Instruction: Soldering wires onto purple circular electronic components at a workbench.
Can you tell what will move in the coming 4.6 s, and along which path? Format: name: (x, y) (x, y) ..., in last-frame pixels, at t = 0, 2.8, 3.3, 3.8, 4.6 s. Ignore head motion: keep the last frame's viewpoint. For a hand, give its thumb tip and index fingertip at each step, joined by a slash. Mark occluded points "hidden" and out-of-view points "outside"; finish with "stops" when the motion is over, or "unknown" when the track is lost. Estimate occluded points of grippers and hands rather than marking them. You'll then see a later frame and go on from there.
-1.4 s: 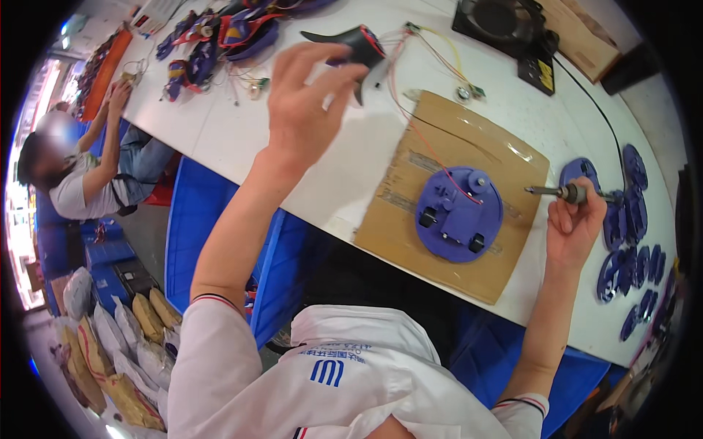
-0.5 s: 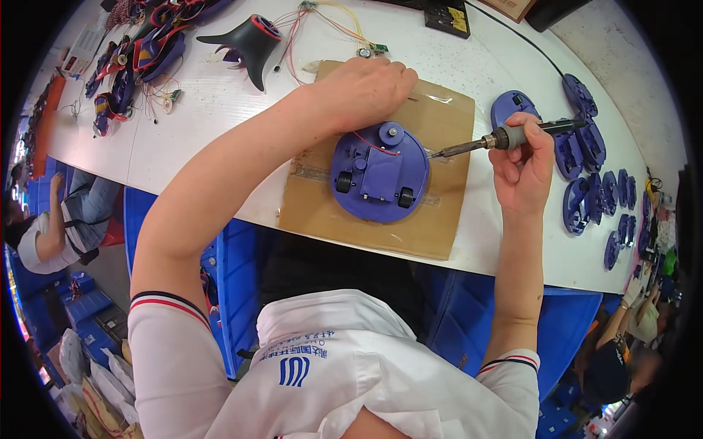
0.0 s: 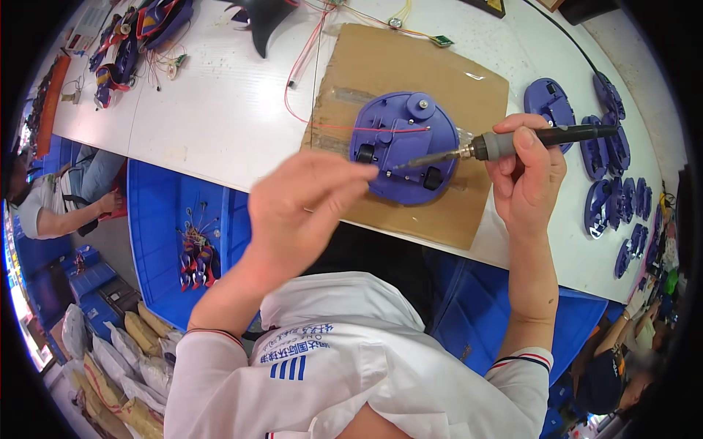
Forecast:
soldering iron with gray grip: (497, 146) hidden (504, 142) (520, 138) (560, 142)

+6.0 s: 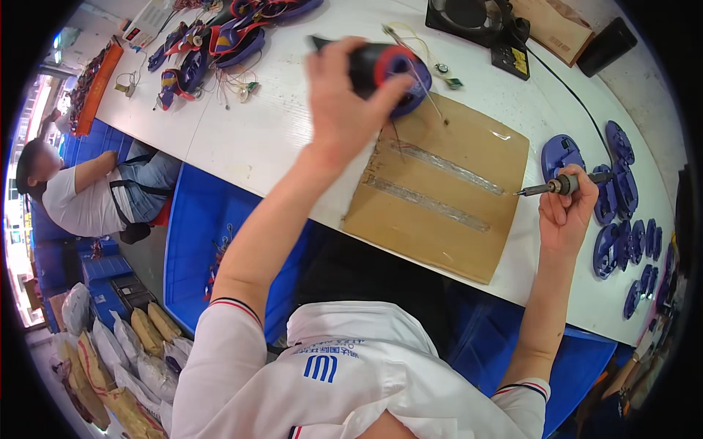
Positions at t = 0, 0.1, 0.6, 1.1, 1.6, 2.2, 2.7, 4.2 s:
soldering iron with gray grip: (565, 184) (564, 185) (560, 186) (594, 141) (627, 126) (570, 156) (561, 160) (570, 155)
purple round wheeled base: (406, 88) (408, 91) (216, 98) hidden hidden hidden hidden hidden
black finned toy body with wires: (371, 66) (393, 74) (214, 90) (182, 76) stops
purple round wheeled base: (562, 160) (562, 160) (562, 160) (562, 160) (571, 176) (455, 174) (446, 189) (443, 184)
left hand: (406, 82)/(356, 44) (431, 103)/(396, 55) (242, 94)/(195, 89) (195, 80)/(204, 62) (566, 202)/(566, 150) (456, 214)/(434, 134) (433, 226)/(442, 148) (226, 268)/(229, 271)

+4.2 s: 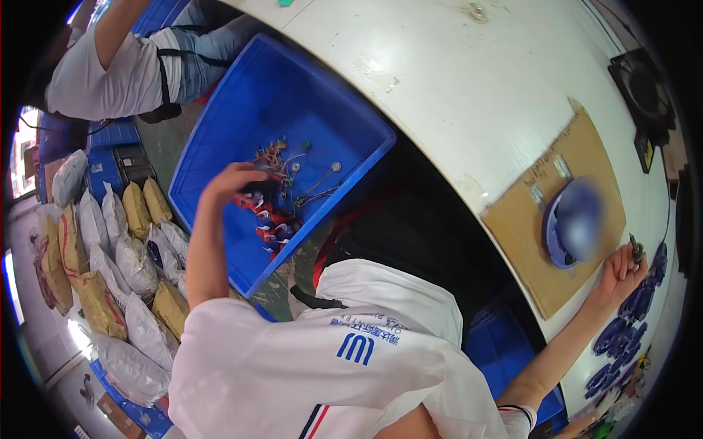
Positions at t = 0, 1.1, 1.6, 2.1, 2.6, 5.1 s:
soldering iron with gray grip: (637, 251) (631, 248) (634, 253) (631, 257) hidden (608, 262)
purple and red finned toy body with wires: (257, 194) hidden outside outside stops

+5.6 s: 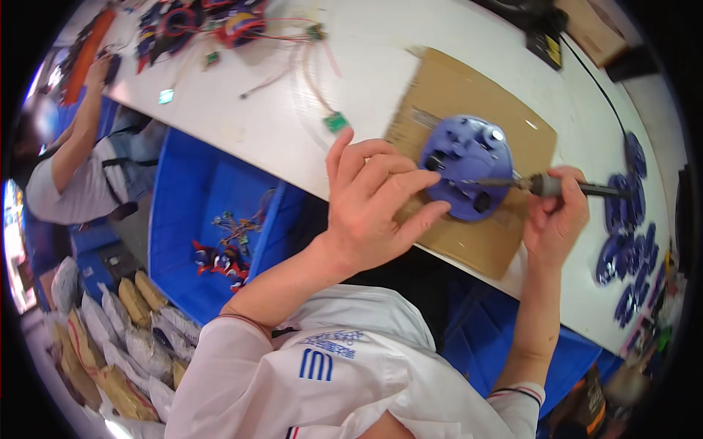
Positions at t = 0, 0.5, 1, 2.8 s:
soldering iron with gray grip: (547, 185) (549, 182) (563, 180) (577, 176)
purple and red finned toy body with wires: (242, 26) (232, 11) (284, 40) (284, 40)
left hand: (403, 181)/(408, 182) (268, 9)/(264, 13) outside unknown
right hand: (567, 177)/(556, 173) (573, 173)/(560, 168) (582, 175)/(570, 170) (593, 170)/(583, 171)

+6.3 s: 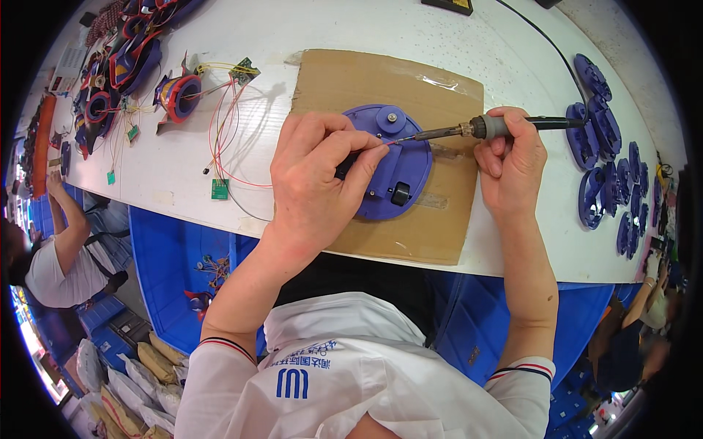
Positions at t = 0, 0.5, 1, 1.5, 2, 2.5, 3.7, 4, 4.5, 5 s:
soldering iron with gray grip: (491, 126) (504, 124) (522, 125) (529, 125) (531, 125) (524, 122) (496, 100) (481, 79) (490, 83) (511, 78)
purple round wheeled base: (383, 161) (383, 161) (383, 161) (388, 157) (261, 106) (274, 104) (188, 61) (177, 57) stops
purple and red finned toy body with wires: (178, 95) (178, 95) (178, 95) (178, 95) (179, 91) (242, 80) (167, 49) (156, 46) stops
purple round wheeled base: (592, 199) (592, 199) (592, 199) (592, 199) (592, 199) (592, 199) (592, 199) (592, 199) (605, 241) (411, 185)
right hand: (511, 113)/(493, 111) (524, 113)/(507, 110) (542, 114)/(525, 110) (547, 113)/(531, 109) (548, 114)/(533, 109) (545, 111)/(528, 108) (518, 96)/(512, 101) (499, 76)/(490, 84) (497, 75)/(488, 82) (527, 74)/(517, 75)

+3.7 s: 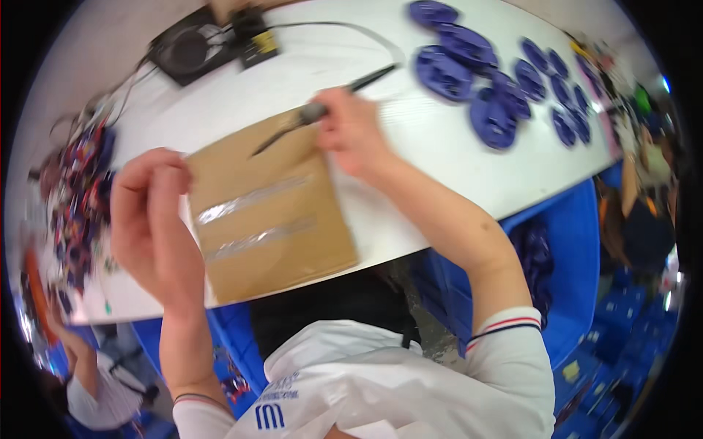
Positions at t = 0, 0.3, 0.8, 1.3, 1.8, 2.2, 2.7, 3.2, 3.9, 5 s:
soldering iron with gray grip: (313, 113) (292, 106) (307, 101) (320, 83) (357, 77) (376, 62) (366, 70) (352, 86) (343, 92) (293, 189)
purple round wheeled base: (493, 119) (493, 119) (510, 151) (287, 221) (257, 227) stops
purple and red finned toy body with wires: hidden hidden hidden hidden hidden (250, 331) (218, 343) (45, 320) (107, 250) (107, 250)
left hand: (195, 170)/(200, 150) (528, 139)/(539, 88) (486, 184)/(496, 144) (297, 259)/(247, 202) (156, 307)/(146, 295) (244, 352)/(238, 351) (227, 344)/(217, 341) (64, 342)/(39, 320) (129, 228)/(122, 205) (253, 274)/(252, 287)
right hand: (329, 94)/(328, 103) (306, 91)/(303, 103) (309, 90)/(305, 101) (330, 69)/(323, 77) (358, 70)/(354, 81) (378, 56)/(382, 63) (371, 61)/(372, 72) (355, 72)/(348, 81) (351, 78)/(341, 85) (293, 165)/(288, 172)

